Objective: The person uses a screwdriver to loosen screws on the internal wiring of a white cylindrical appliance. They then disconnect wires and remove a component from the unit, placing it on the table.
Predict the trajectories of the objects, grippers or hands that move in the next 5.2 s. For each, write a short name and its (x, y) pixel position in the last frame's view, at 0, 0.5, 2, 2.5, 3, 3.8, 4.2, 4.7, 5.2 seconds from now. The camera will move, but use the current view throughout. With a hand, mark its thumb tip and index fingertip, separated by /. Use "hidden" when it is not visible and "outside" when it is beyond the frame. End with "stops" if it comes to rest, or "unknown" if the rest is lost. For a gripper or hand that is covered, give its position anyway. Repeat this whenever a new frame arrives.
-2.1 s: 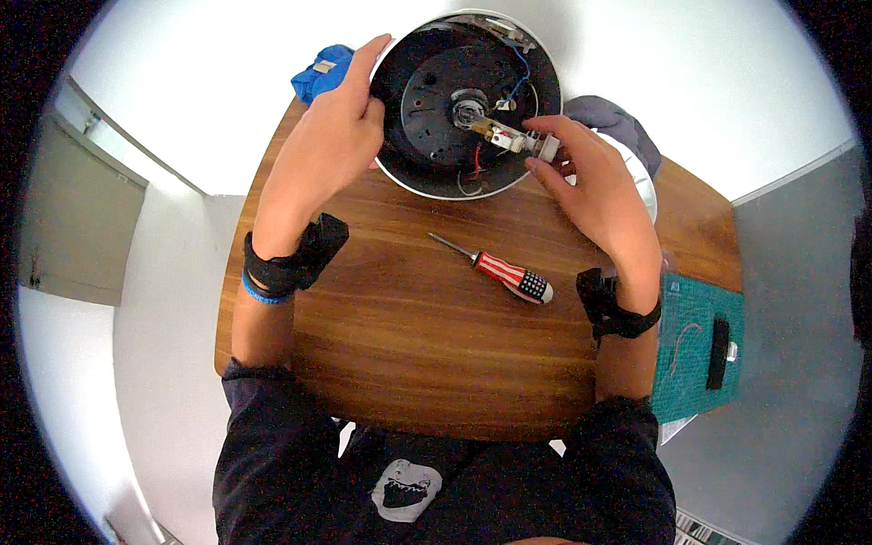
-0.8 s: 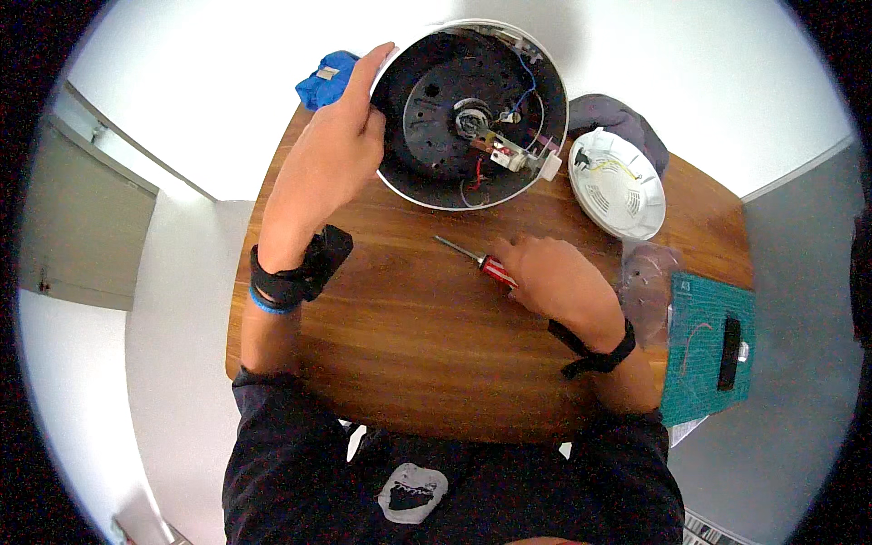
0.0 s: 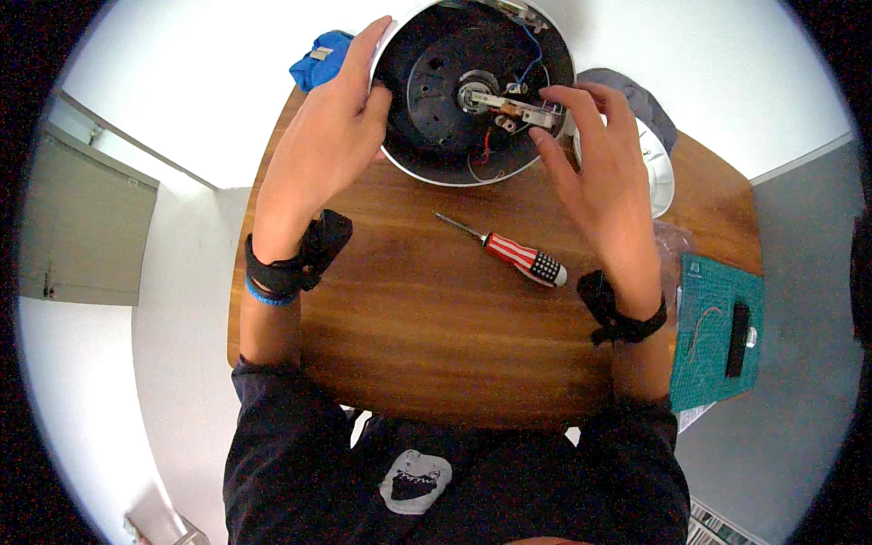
white rice cooker: (473, 90) (479, 98) (485, 103) (477, 100) (479, 100) (477, 89) (488, 101) (487, 102) (479, 101)
metal thermostat and switch lever assembly: (518, 112) (521, 119) (526, 132) stops
left hand: (381, 91)/(388, 31) (384, 92)/(395, 29) (391, 97)/(405, 26) (381, 92)/(396, 31) (383, 90)/(398, 27) (404, 93)/(388, 13) (394, 113)/(395, 36) (394, 110)/(394, 36) (382, 108)/(382, 35)
right hand: (545, 131)/(560, 102) (540, 131)/(552, 104) (556, 140)/(565, 91) (537, 152)/(538, 120) (523, 122)/(547, 90) (535, 107)/(566, 87) (536, 119)/(563, 109) (538, 118)/(564, 106) (553, 113)/(559, 88)

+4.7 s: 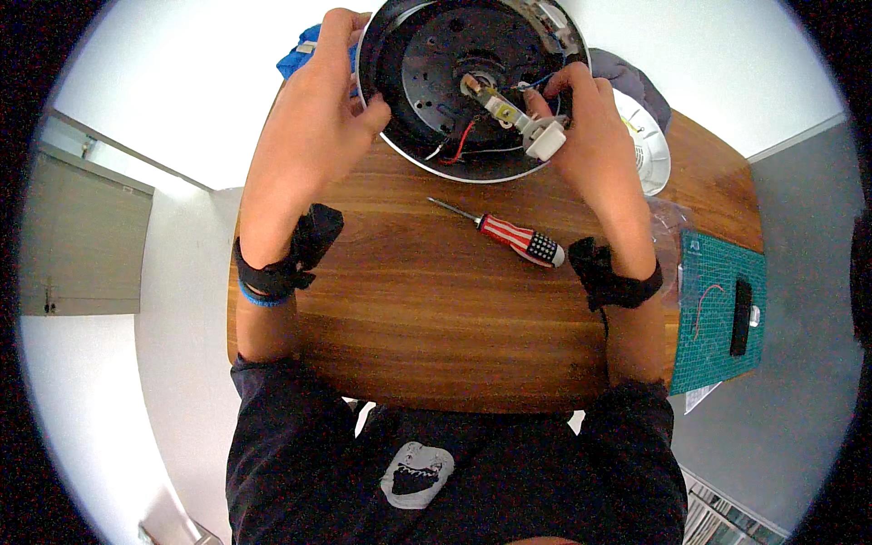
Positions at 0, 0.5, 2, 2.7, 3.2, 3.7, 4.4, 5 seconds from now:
metal thermostat and switch lever assembly: (511, 116) (511, 116) (518, 93) (525, 95) (505, 125) (516, 125) stops
left hand: (379, 97)/(375, 22) (367, 95)/(363, 23) (408, 91)/(391, 14) (406, 99)/(386, 18) (378, 98)/(373, 26) (380, 100)/(377, 31) stops
right hand: (527, 97)/(554, 85) (542, 92)/(546, 66) (517, 118)/(521, 86) (538, 100)/(546, 76) (538, 123)/(521, 111) (564, 114)/(545, 82) (556, 109)/(552, 93) (545, 100)/(557, 90)

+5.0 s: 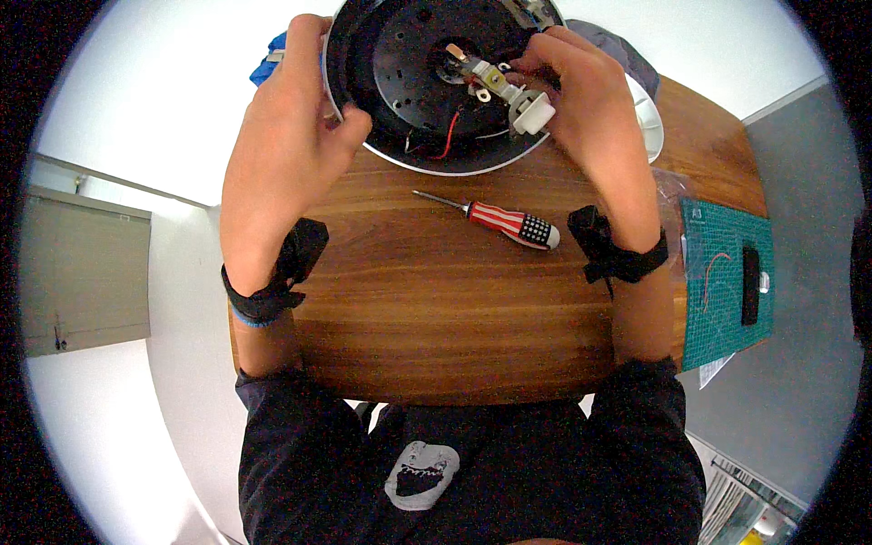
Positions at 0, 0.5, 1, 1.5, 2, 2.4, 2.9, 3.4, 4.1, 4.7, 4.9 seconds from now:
metal thermostat and switch lever assembly: (499, 86) (499, 86) (499, 86) (499, 86) (499, 86) (514, 96) (509, 78) (478, 69) (465, 82) (475, 59) (489, 63)
left hand: (342, 105)/(336, 32) (354, 102)/(341, 30) (357, 100)/(344, 28) (347, 103)/(339, 31) (353, 101)/(344, 27) (362, 101)/(349, 26) (366, 102)/(337, 47) (350, 102)/(326, 44) (383, 112)/(343, 52) (397, 95)/(347, 53) (391, 79)/(354, 51)
right hand: (519, 77)/(530, 66) (507, 68)/(528, 59) (518, 65)/(533, 57) (553, 94)/(535, 77) (544, 91)/(527, 74) (555, 97)/(529, 76) (558, 86)/(534, 65) (502, 101)/(499, 48) (483, 103)/(457, 56) (493, 92)/(495, 35) (489, 92)/(486, 21)

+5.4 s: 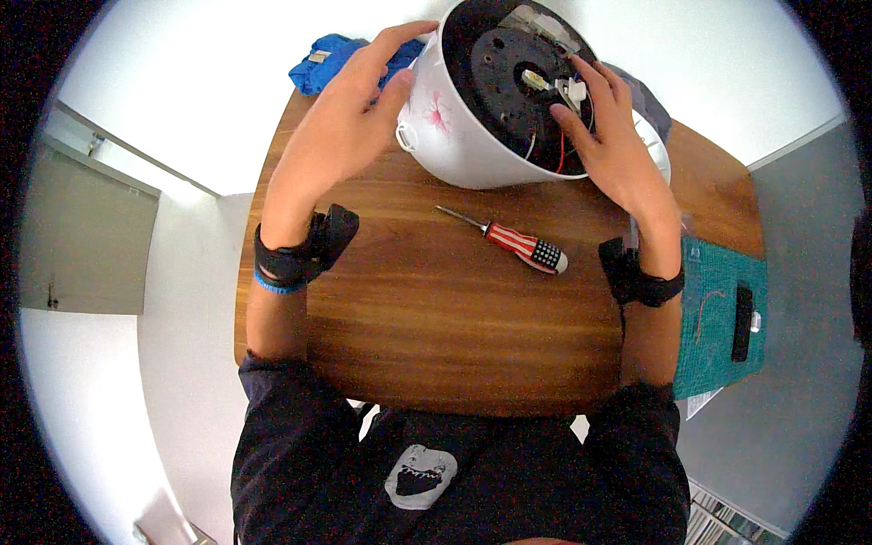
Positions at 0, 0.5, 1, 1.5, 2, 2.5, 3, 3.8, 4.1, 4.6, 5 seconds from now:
white rice cooker: (497, 95) (489, 101) (472, 96) (470, 96) (467, 96) (458, 86) (450, 87) (487, 91) (484, 82) (482, 89) (483, 91)
metal thermostat and switch lever assembly: (559, 89) (538, 99) (517, 117) (519, 141) (519, 141) hidden hidden hidden hidden hidden hidden
left hand: (411, 70)/(423, 36) (399, 88)/(406, 41) (421, 155)/(430, 36) (446, 182)/(466, 56) (451, 181)/(461, 63) (415, 114)/(358, 53) (420, 140)/(368, 50) (394, 116)/(392, 32) (395, 109)/(386, 41) (388, 96)/(374, 38) (389, 100)/(397, 57)
right hand: (548, 113)/(582, 54) (555, 122)/(583, 61) (538, 109)/(566, 36) (547, 102)/(557, 50) (505, 91)/(541, 55) (505, 152)/(518, 105) (521, 138)/(548, 94) (554, 107)/(568, 83) (549, 144)/(557, 119) (562, 91)/(571, 84) (538, 94)/(547, 62)

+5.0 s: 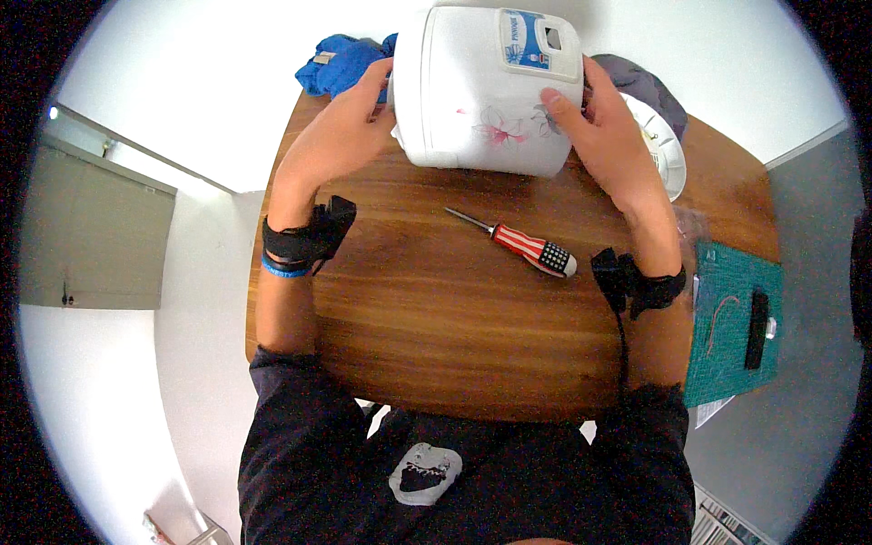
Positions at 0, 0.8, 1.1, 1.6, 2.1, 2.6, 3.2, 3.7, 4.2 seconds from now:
white rice cooker: (488, 90) (492, 94) (511, 93) (513, 94) (470, 103) (446, 110) (448, 108) (443, 112) (442, 115)
left hand: (393, 101)/(400, 58) (388, 142)/(400, 131) (312, 132)/(327, 112) (387, 156)/(400, 131) (381, 73)/(387, 66) (381, 52)/(371, 58) (382, 50)/(380, 58) (377, 49)/(370, 54) (382, 50)/(370, 56)
right hand: (543, 93)/(553, 59) (557, 97)/(560, 77) (570, 96)/(570, 81) (571, 92)/(567, 84) (530, 141)/(523, 108) (532, 135)/(537, 117) (511, 140)/(517, 114) (498, 147)/(509, 124) (494, 140)/(505, 135)

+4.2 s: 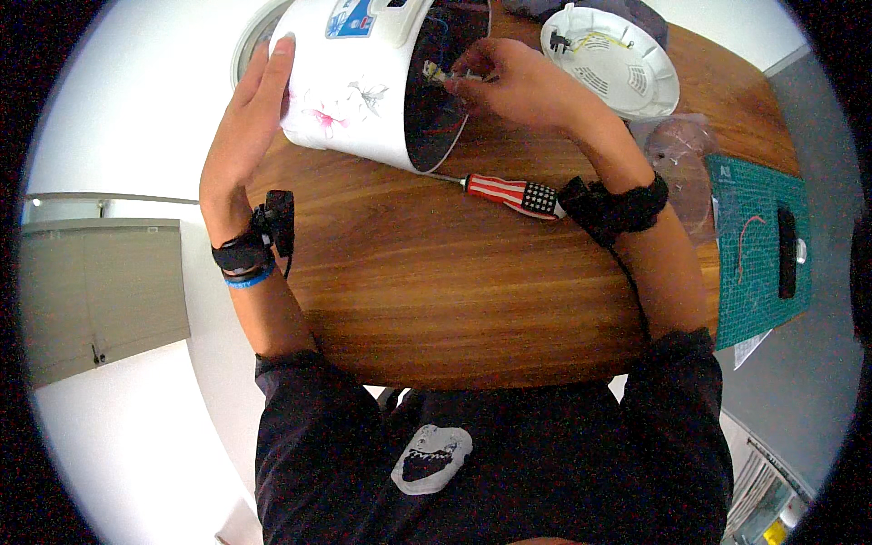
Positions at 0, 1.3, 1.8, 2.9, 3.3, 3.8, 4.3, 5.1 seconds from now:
white rice cooker: (379, 78) (384, 80) (381, 81) (449, 67) (455, 52) (439, 52) (439, 57) (470, 36)
metal thermostat and switch lever assembly: (447, 75) (452, 67) (446, 64) hidden hidden hidden hidden (320, 174)
left hand: (286, 38)/(292, 45) (295, 45)/(302, 51) (292, 49)/(299, 50) (330, 57)/(357, 41) (372, 107)/(389, 67) (406, 128)/(414, 73) (413, 114)/(411, 59) (323, 183)/(310, 166)
right hand: (444, 87)/(460, 79) (436, 73)/(453, 72) (441, 84)/(457, 65) (502, 59)/(493, 38) outside (487, 115)/outside (483, 123)/outside (524, 84)/outside

